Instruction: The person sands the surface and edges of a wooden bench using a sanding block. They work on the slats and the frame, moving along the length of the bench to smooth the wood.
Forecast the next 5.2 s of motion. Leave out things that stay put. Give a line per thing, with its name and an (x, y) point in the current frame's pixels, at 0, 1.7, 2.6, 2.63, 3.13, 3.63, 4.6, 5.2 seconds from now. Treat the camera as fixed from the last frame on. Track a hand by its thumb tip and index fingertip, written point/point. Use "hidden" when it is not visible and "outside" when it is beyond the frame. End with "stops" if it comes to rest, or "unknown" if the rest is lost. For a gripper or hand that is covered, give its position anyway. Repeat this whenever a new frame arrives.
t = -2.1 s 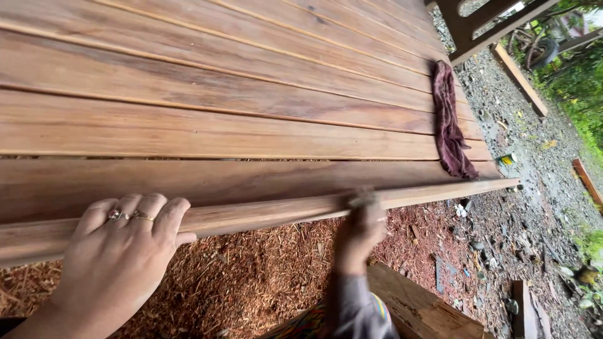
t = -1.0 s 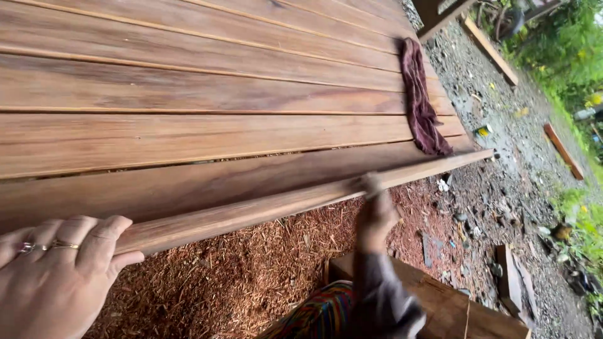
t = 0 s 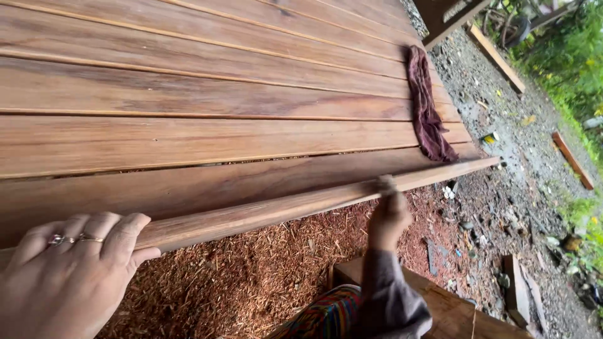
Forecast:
folded gray-green sandpaper: (384, 185) (256, 210) (78, 240) (48, 252) (66, 238) outside outside outside
left hand: (159, 245)/(137, 217) outside outside outside (37, 271)/outside outside outside outside
right hand: (379, 188)/(379, 183) (255, 218)/(234, 207) (91, 262)/(45, 250) (46, 273)/(14, 265) (80, 223)/(81, 216) (80, 271)/(64, 245) (100, 327)/(90, 311) (108, 303)/(99, 291)

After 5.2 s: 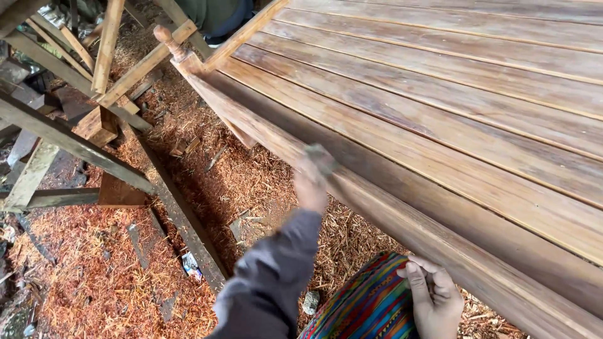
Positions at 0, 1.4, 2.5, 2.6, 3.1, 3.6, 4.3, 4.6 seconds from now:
folded gray-green sandpaper: (318, 160) (319, 173) (309, 170) (352, 203) (325, 185) (357, 199) (310, 158) (297, 148)
left hand: (317, 165)/(321, 153) (338, 188)/(315, 176) (332, 188)/(317, 175) (354, 202)/(333, 193) (330, 186)/(320, 182) (367, 209)/(342, 194) (333, 178)/(304, 158) (313, 164)/(290, 143)
right hand: (411, 268)/(411, 258) (419, 267)/(420, 258) (428, 268)/(429, 259) (429, 267)/(429, 259) (429, 270)/(429, 261) (429, 270)/(430, 262) (415, 268)/(416, 259) (414, 267)/(415, 258)

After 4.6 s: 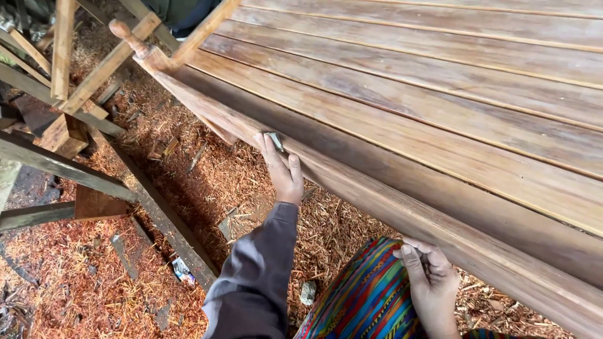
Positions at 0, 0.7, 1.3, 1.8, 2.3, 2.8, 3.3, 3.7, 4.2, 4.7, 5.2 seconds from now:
folded gray-green sandpaper: (275, 142) (353, 179) (364, 185) (390, 194) (327, 135) (462, 197) (437, 164) (360, 138) (433, 161) (494, 184) outside
left hand: (293, 158)/(267, 138) (348, 184)/(358, 171) (351, 178)/(366, 173) (376, 192)/(394, 187) (329, 141)/(331, 131) (447, 197)/(453, 185) (433, 171)/(433, 165) (366, 147)/(368, 136) (430, 162)/(432, 152) (493, 187)/(493, 179) outside
right hand: (406, 252)/(406, 243) (394, 249)/(393, 241) (390, 246)/(389, 239) (385, 246)/(384, 240) (388, 249)/(385, 245) (378, 249)/(375, 243) (373, 250)/(370, 248) (374, 245)/(372, 243) (366, 247)/(362, 245) (368, 250)/(365, 250) (366, 244)/(370, 252)

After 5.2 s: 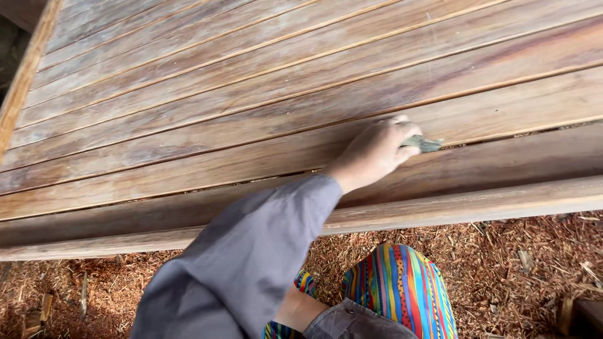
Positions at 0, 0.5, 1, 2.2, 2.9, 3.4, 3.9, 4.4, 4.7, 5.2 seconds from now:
folded gray-green sandpaper: (421, 144) (307, 162) (378, 151) (370, 113) (374, 113) (370, 108) (379, 106) (384, 106) (444, 92) (471, 85)
left hand: (415, 151)/(413, 141) (309, 167)/(308, 160) (373, 155)/(373, 150) (363, 114)/(358, 112) (362, 114)/(362, 113) (362, 116)/(357, 105) (365, 111)/(365, 104) (375, 105)/(374, 105) (426, 92)/(427, 92) (460, 85)/(458, 84)
right hand: (237, 279)/(247, 282) (252, 277)/(253, 272) outside outside outside outside outside outside outside outside

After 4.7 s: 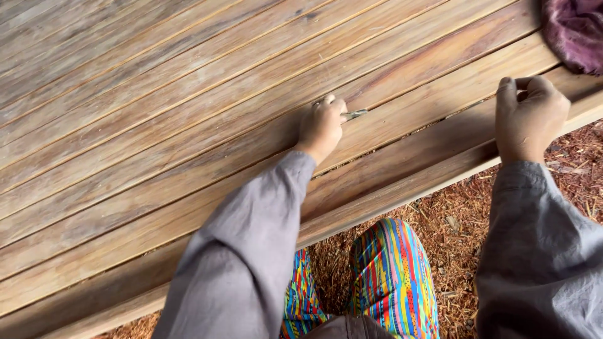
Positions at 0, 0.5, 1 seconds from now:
folded gray-green sandpaper: (353, 115) (371, 107) (364, 107)
left hand: (341, 117)/(341, 117) (363, 108)/(362, 108) (358, 111)/(357, 111)

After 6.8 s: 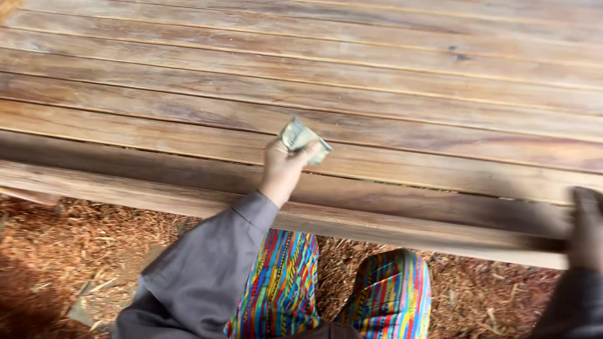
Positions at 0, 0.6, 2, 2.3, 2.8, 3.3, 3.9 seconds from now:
folded gray-green sandpaper: (305, 140) (392, 163) (366, 144) (435, 153) (421, 152) (456, 156) (374, 115)
left hand: (317, 145)/(313, 138) (365, 185)/(362, 166) (273, 164)/(272, 166) (271, 164)/(269, 165) (270, 166)/(269, 168) stops
right hand: (577, 191)/(574, 193) (407, 154)/(401, 154) (366, 143)/(366, 142) (437, 152)/(437, 151) (423, 152)/(425, 149) (465, 152)/(462, 154) (379, 113)/(367, 112)

